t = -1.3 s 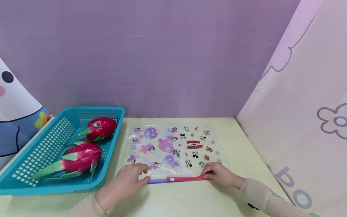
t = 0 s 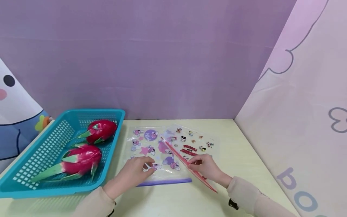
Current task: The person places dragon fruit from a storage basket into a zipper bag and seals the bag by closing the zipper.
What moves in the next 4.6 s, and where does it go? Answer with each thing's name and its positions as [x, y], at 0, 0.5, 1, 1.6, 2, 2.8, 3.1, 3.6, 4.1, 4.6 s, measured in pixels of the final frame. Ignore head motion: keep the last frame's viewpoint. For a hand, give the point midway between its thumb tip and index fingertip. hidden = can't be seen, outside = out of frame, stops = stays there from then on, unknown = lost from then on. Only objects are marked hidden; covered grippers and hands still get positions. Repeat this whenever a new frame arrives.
clear bag with red zipper: [189, 152] [183, 150] [178, 147] [175, 133] [176, 135] [175, 142] stops
left hand: [155, 167] [167, 157] [163, 157] [148, 156] [152, 157] [158, 157] [159, 161] [156, 168] [150, 175] [130, 174]
right hand: [186, 166] [169, 162] [175, 154] [195, 128] [190, 129] [178, 134] stops

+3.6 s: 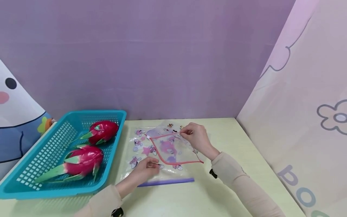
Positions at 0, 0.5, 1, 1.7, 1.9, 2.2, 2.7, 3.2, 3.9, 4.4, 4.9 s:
dragon fruit with long green leaves: [83, 161] [83, 161] [83, 161] [83, 160] [83, 160] [83, 161] [84, 160] [84, 160] [84, 159] [85, 157] [86, 153]
left hand: [158, 168] [152, 175] [132, 174] [84, 156] [78, 160] [76, 163] [79, 162] [80, 161] [80, 160] [81, 159] [81, 156]

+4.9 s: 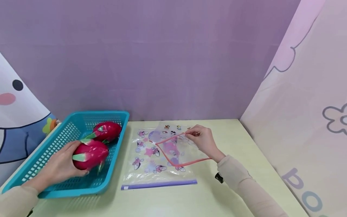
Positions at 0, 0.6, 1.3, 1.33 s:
dragon fruit with long green leaves: [89, 154] [87, 150] [102, 139] [103, 139]
left hand: [85, 157] [81, 154] [98, 144] [98, 144]

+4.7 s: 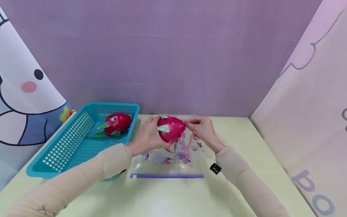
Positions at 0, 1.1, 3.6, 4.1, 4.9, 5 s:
dragon fruit with long green leaves: [170, 130] [174, 142] [178, 144] [178, 144] [186, 137] hidden
left hand: [166, 132] [174, 141] [184, 132] [185, 133] [168, 135] unknown
right hand: [184, 123] [176, 122] [172, 122] [177, 116] [189, 112] unknown

